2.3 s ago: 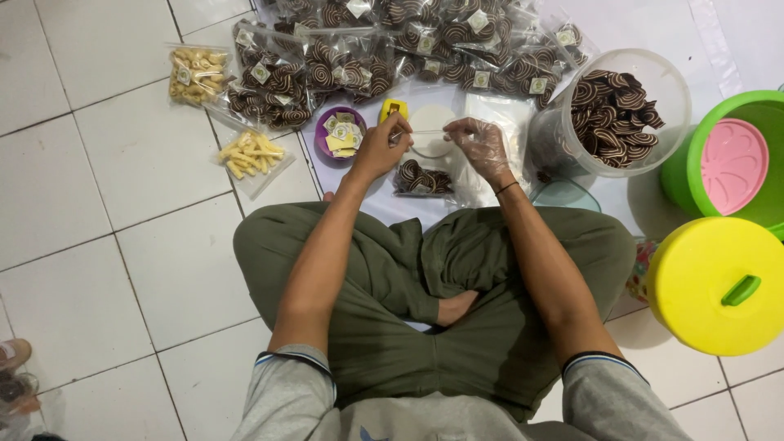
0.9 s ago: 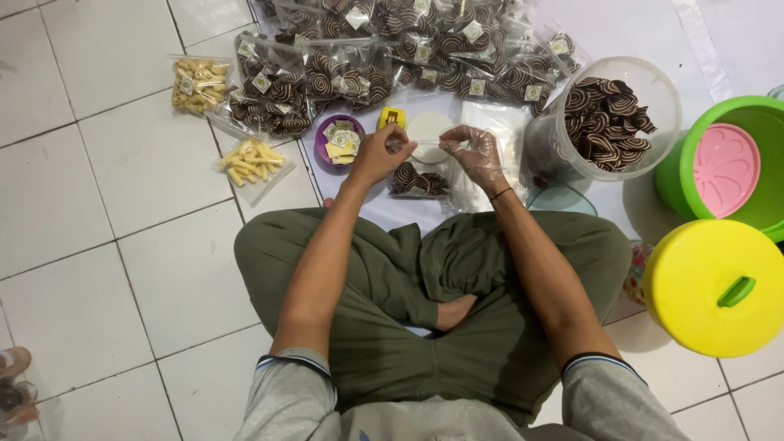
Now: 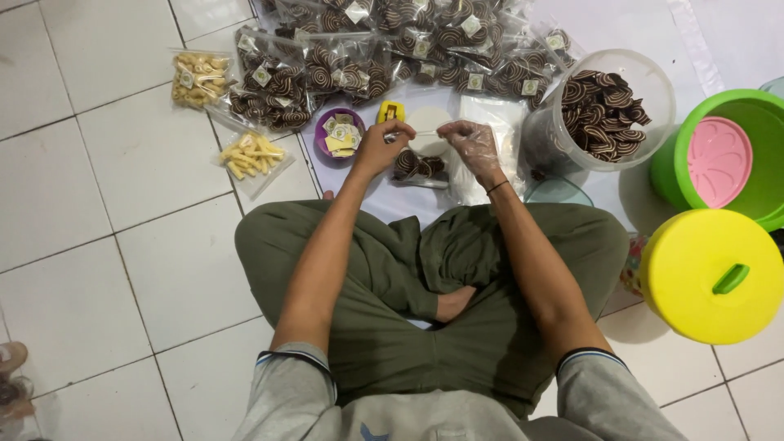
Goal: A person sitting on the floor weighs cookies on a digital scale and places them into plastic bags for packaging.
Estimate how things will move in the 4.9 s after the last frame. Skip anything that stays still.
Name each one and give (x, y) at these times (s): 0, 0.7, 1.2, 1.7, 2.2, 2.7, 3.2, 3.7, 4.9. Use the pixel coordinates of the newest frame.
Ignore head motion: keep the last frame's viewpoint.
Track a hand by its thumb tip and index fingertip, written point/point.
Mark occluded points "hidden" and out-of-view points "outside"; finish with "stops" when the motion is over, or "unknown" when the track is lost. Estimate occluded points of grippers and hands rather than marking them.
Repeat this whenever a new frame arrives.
clear bag of swirl cookies: (421, 162) (434, 147) (443, 143) (470, 127) (466, 130) (462, 138) stops
yellow tape dispenser: (391, 115) (391, 115) (391, 115) (391, 115) (391, 115) (386, 133) (388, 127) (390, 124) (385, 118)
left hand: (406, 137)/(413, 134) (424, 126)/(425, 124) (435, 124)/(428, 123) (371, 122)/(369, 120) (383, 137)/(382, 140) (390, 142)/(389, 149) (385, 135)/(385, 138) (383, 137)/(383, 144) (383, 152)/(380, 158)
right hand: (442, 132)/(437, 128) (454, 124)/(451, 119) (452, 121)/(453, 116) (481, 109)/(478, 108) (482, 108)/(481, 110) (475, 114)/(476, 114) stops

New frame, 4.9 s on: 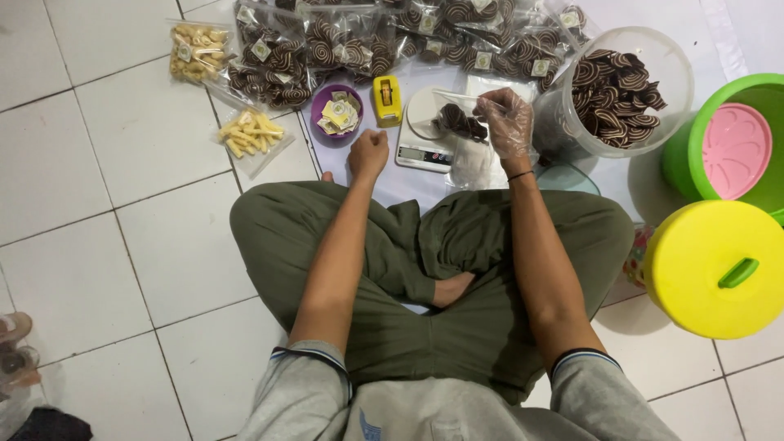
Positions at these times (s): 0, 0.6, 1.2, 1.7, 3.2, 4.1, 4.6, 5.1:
clear bag of swirl cookies: (462, 119) (460, 121) (460, 119) (451, 123) (443, 130) (441, 131) stops
left hand: (384, 133)/(381, 139) (388, 122)/(384, 124) (382, 124)/(383, 132) (431, 125)/(435, 116) (440, 114)/(414, 92) (441, 118)/(429, 113) (437, 107)/(434, 104) (437, 106)/(432, 105)
right hand: (480, 97)/(481, 96) (477, 99)/(478, 98) (476, 103)/(479, 100) (465, 110)/(465, 107) (452, 115)/(450, 113) (450, 117)/(449, 111) stops

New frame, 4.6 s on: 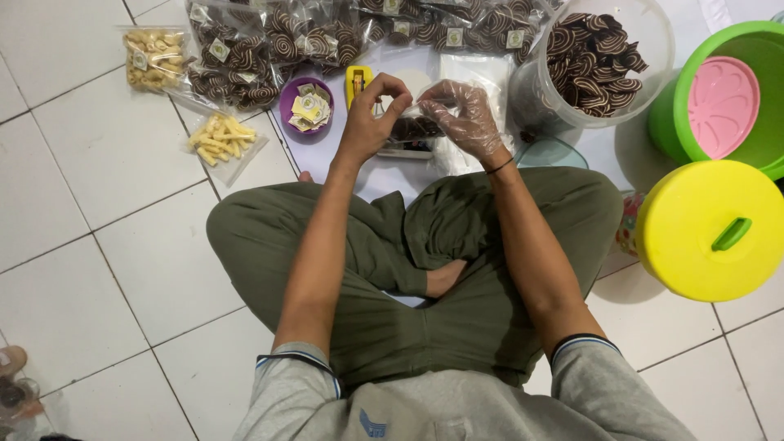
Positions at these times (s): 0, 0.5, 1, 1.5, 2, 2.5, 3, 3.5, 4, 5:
clear bag of swirl cookies: (413, 125) (414, 127) (415, 125) (415, 127) (416, 135) (407, 141) (412, 88) (472, 8) outside outside
left hand: (411, 100)/(407, 98) (410, 99)/(405, 99) (407, 104)/(402, 103) (412, 113)/(409, 115) (417, 119)/(415, 111) (407, 104)/(403, 111) (416, 101)/(403, 95) (398, 91)/(396, 72) (376, 74)/(376, 60) (390, 88)/(396, 75)
right hand: (424, 107)/(423, 102) (421, 109)/(420, 102) (424, 106)/(427, 100) (422, 107)/(423, 103) (425, 105)/(429, 101) (422, 91)/(422, 81) (421, 98)/(429, 87) (486, 31)/(489, 25) (484, 3)/outside (446, 67)/(446, 37)

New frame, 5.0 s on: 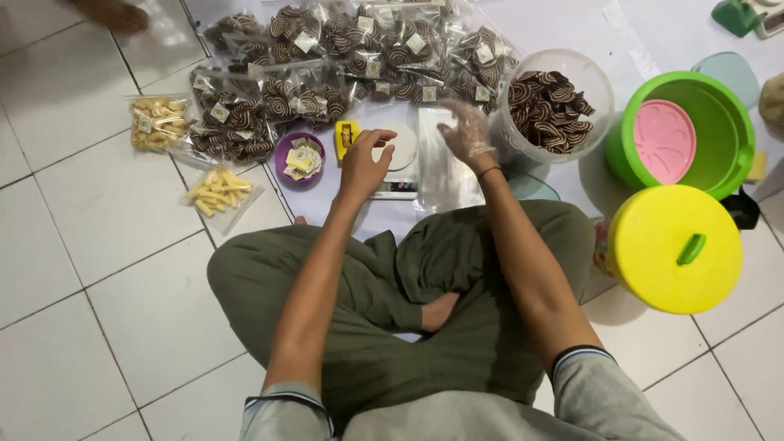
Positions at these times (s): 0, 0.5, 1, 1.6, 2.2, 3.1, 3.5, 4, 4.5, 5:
clear plastic bag: hidden hidden hidden (447, 158) (446, 153) (418, 127) (396, 134) (413, 146) (438, 163) (455, 174)
left hand: (392, 149)/(396, 137) (441, 204)/(443, 192) (437, 189)/(443, 184) (438, 190)/(440, 182) (448, 181)/(448, 180) (369, 97)/(377, 99) (339, 124)/(346, 128) (371, 146)/(373, 146) (432, 162)/(415, 112) (426, 155)/(421, 125)
right hand: (439, 126)/(439, 100) (451, 192)/(451, 169) (454, 175)/(458, 172) (454, 174)/(455, 177) (452, 175)/(454, 175) (460, 122)/(444, 122) (430, 154)/(420, 119) (451, 116)/(445, 119) (438, 141)/(436, 138) (454, 140)/(454, 140)

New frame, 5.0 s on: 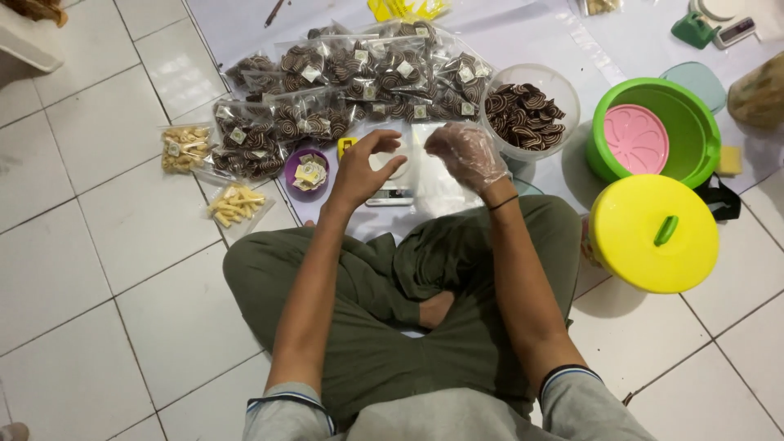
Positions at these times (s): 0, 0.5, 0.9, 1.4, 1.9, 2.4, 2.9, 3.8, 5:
clear plastic bag: (431, 174) (426, 184) (425, 183) (431, 185) (429, 175) (431, 153) (407, 162) (437, 169) (442, 167)
left hand: (406, 161)/(400, 137) (411, 171)/(407, 164) (424, 158)/(410, 162) (440, 177)/(424, 174) (420, 168)/(422, 150) (394, 136)/(383, 119) (402, 155)/(398, 157) (421, 149)/(420, 147) (434, 143)/(428, 143)
right hand: (429, 148)/(429, 148) (420, 153)/(423, 153) (429, 146)/(429, 146) (425, 155)/(425, 146) (432, 159)/(432, 147) (450, 137)/(445, 130) (418, 163)/(418, 153) (446, 161)/(456, 145) (491, 144)/(509, 139)

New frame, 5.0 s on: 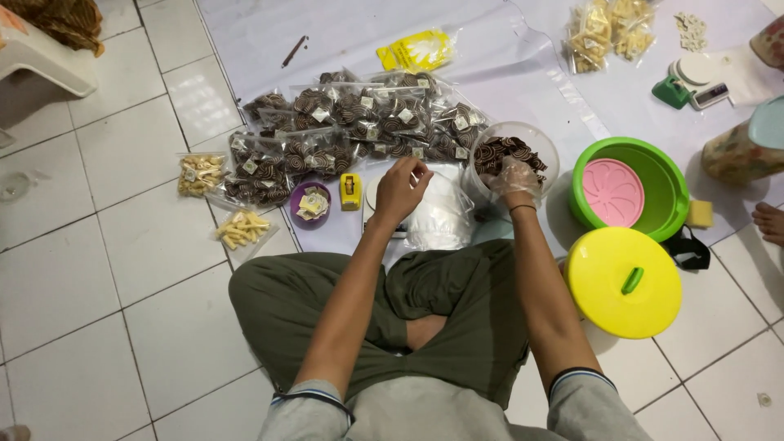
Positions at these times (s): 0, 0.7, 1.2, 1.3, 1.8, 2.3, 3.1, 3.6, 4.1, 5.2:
clear plastic bag: (436, 198) (451, 186) (444, 199) (444, 201) (446, 208) stops
handful of swirl cookies: hidden (512, 158) (454, 176) (451, 180) (458, 223) (451, 199) (449, 201) (449, 205) hidden hidden
handful of swirl cookies: hidden hidden hidden hidden hidden hidden (500, 180) (503, 181) (449, 184) hidden
left hand: (430, 175)/(424, 175) (442, 153)/(444, 151) (442, 164)/(440, 163) (445, 167)/(442, 165) (428, 184)/(441, 177) (439, 193)/(444, 178) (436, 193)/(441, 176) (434, 194)/(442, 176) (439, 196)/(449, 172) (433, 199)/(442, 170)
right hand: (485, 178)/(502, 175) (499, 142)/(501, 130) (444, 187)/(440, 174) (444, 197)/(443, 177) (450, 188)/(455, 190) (495, 189)/(502, 177) (492, 195)/(491, 192) (496, 192)/(499, 184) (449, 190)/(447, 180) (489, 183)/(494, 165)

